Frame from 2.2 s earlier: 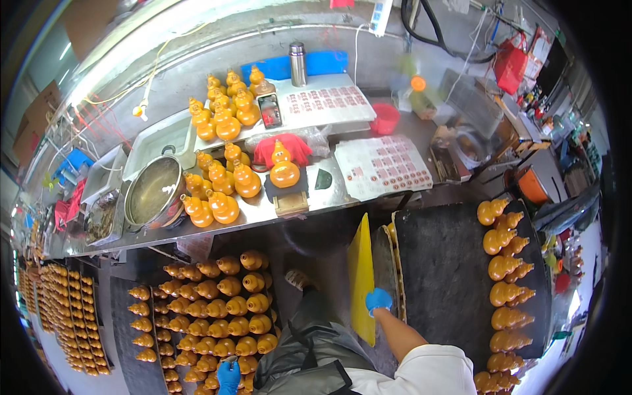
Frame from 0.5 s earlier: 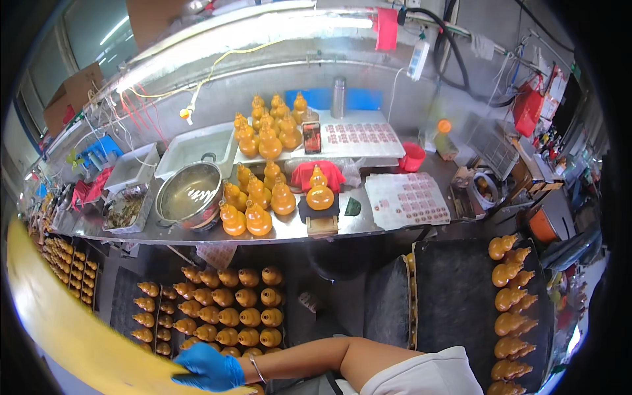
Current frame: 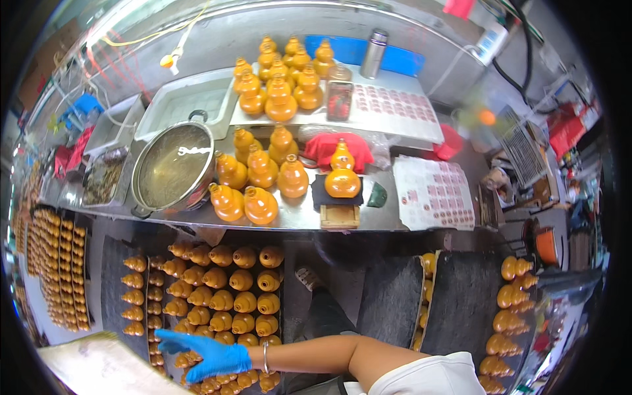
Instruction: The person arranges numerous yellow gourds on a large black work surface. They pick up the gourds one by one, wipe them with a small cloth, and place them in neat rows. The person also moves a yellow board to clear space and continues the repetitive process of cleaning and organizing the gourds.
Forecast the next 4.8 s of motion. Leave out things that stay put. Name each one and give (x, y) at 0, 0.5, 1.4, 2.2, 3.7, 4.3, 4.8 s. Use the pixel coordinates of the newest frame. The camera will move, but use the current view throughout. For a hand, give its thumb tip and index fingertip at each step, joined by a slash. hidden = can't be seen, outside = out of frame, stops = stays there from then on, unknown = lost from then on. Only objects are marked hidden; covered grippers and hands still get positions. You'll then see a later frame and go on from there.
yellow board: (99, 370) (213, 354) (226, 286) (223, 284) (213, 295) stops
yellow ceramic gourd: hidden hidden (243, 381) (243, 381) outside (154, 270) (163, 252)
yellow ceramic gourd: hidden hidden (265, 383) (265, 383) outside (175, 297) (162, 289)
yellow ceramic gourd: hidden hidden (242, 362) (242, 362) (239, 378) (176, 268) (177, 265)
yellow ceramic gourd: hidden hidden (266, 368) (266, 368) (259, 386) (199, 273) (197, 269)
left hand: (170, 394)/(173, 390) outside (258, 350)/(255, 352) (270, 364)/(266, 366) outside (155, 272)/(150, 271) (161, 247)/(155, 250)
right hand: (187, 373)/(161, 330) (268, 308)/(269, 305) (253, 236)/(258, 222) (241, 255)/(236, 244) (242, 380)/(237, 375) (175, 271)/(170, 266) (171, 264)/(166, 253)

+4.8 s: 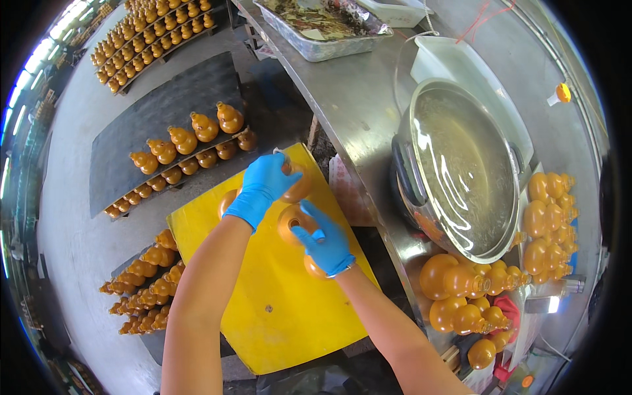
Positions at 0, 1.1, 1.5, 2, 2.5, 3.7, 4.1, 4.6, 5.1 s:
yellow ceramic gourd: (232, 205) (265, 197) (253, 210) stops
yellow ceramic gourd: (316, 265) (324, 258) stops
yellow ceramic gourd: (167, 285) (167, 285) (167, 285) (167, 285) (163, 298) (212, 216) stops
yellow ceramic gourd: (180, 312) (180, 312) (180, 312) (180, 312) (186, 326) (204, 259) (193, 234) (187, 240) (187, 240)
yellow ceramic gourd: (182, 273) (182, 273) (182, 273) (182, 273) (171, 299) (245, 255) stops
yellow ceramic gourd: (199, 301) (199, 301) (199, 301) (199, 301) (195, 327) (280, 279) (277, 283) stops
left hand: (300, 176)/(285, 163) (251, 190)/(235, 172) (174, 310)/(165, 306) (171, 295)/(156, 291) (165, 305)/(156, 299) (186, 223)/(173, 211) (174, 217)/(164, 205) (156, 313)/(143, 307) (157, 310)/(146, 309)
right hand: (297, 227)/(304, 202) (345, 254)/(340, 243) (229, 334)/(222, 323) (184, 285)/(188, 269) (175, 310)/(176, 300) (276, 277)/(275, 261) (281, 291)/(278, 276) (176, 296)/(171, 282) (162, 228)/(164, 221)

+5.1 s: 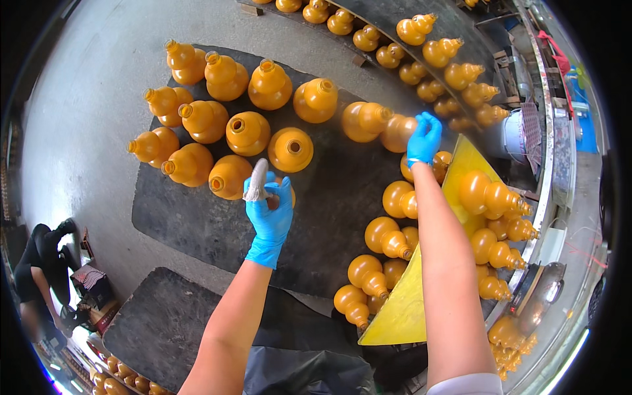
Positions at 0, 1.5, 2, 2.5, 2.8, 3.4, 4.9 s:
yellow ceramic gourd: (290, 149) (477, 238) stops
yellow ceramic gourd: (276, 197) (449, 275) stops
yellow ceramic gourd: (363, 120) (462, 288) (465, 281) stops
yellow ceramic gourd: (399, 133) (465, 318) (471, 310) (460, 309) stops
yellow ceramic gourd: (204, 120) (204, 120) (204, 120) (204, 120) (204, 120) (197, 121) (433, 305)
yellow ceramic gourd: (189, 165) (189, 165) (189, 165) (189, 165) (189, 165) (183, 175) (401, 330)
yellow ceramic gourd: (247, 133) (247, 133) (247, 133) (247, 133) (247, 133) (247, 133) (472, 320)
yellow ceramic gourd: (230, 177) (230, 177) (230, 177) (230, 177) (230, 177) (247, 200) (471, 338)
left hand: (288, 183)/(270, 164) (482, 242)/(487, 225) (459, 275)/(471, 257) (334, 279)/(335, 265) (180, 168)/(167, 156) (203, 118)/(187, 100) (420, 320)/(426, 306)
right hand: (419, 118)/(424, 114) (466, 307)/(474, 293) (474, 315)/(477, 309) (475, 322)/(481, 314) (352, 310)/(370, 287) (246, 150)/(278, 124) (466, 331)/(479, 324)

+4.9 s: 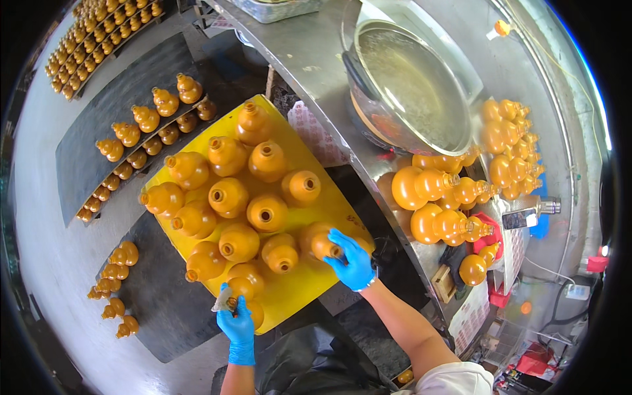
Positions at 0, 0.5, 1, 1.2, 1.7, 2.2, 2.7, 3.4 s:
yellow ceramic gourd: (248, 314) (241, 314) (269, 306) (278, 293) (278, 291) (273, 300) stops
yellow ceramic gourd: (320, 242) (310, 228) (310, 228) (310, 228) (310, 228) (310, 228) hidden hidden
yellow ceramic gourd: (358, 248) (347, 233) (346, 233) (349, 232) (352, 234) (352, 234) hidden hidden
yellow ceramic gourd: (125, 254) (125, 254) (125, 254) (125, 254) (125, 254) (125, 254) (125, 254) (137, 287)
left hand: (242, 301)/(230, 291) (221, 324)/(205, 313) (275, 317)/(273, 310) (291, 308)/(289, 301) (304, 304)/(302, 292) (227, 346)/(219, 339) (126, 341)/(118, 339) (114, 311)/(111, 310)
right hand: (325, 258)/(331, 238) (364, 221)/(357, 212) (368, 232)/(361, 222) (378, 231)/(370, 214) (332, 282)/(329, 276) (260, 341)/(260, 335) (121, 260)/(113, 239) (114, 276)/(111, 266)

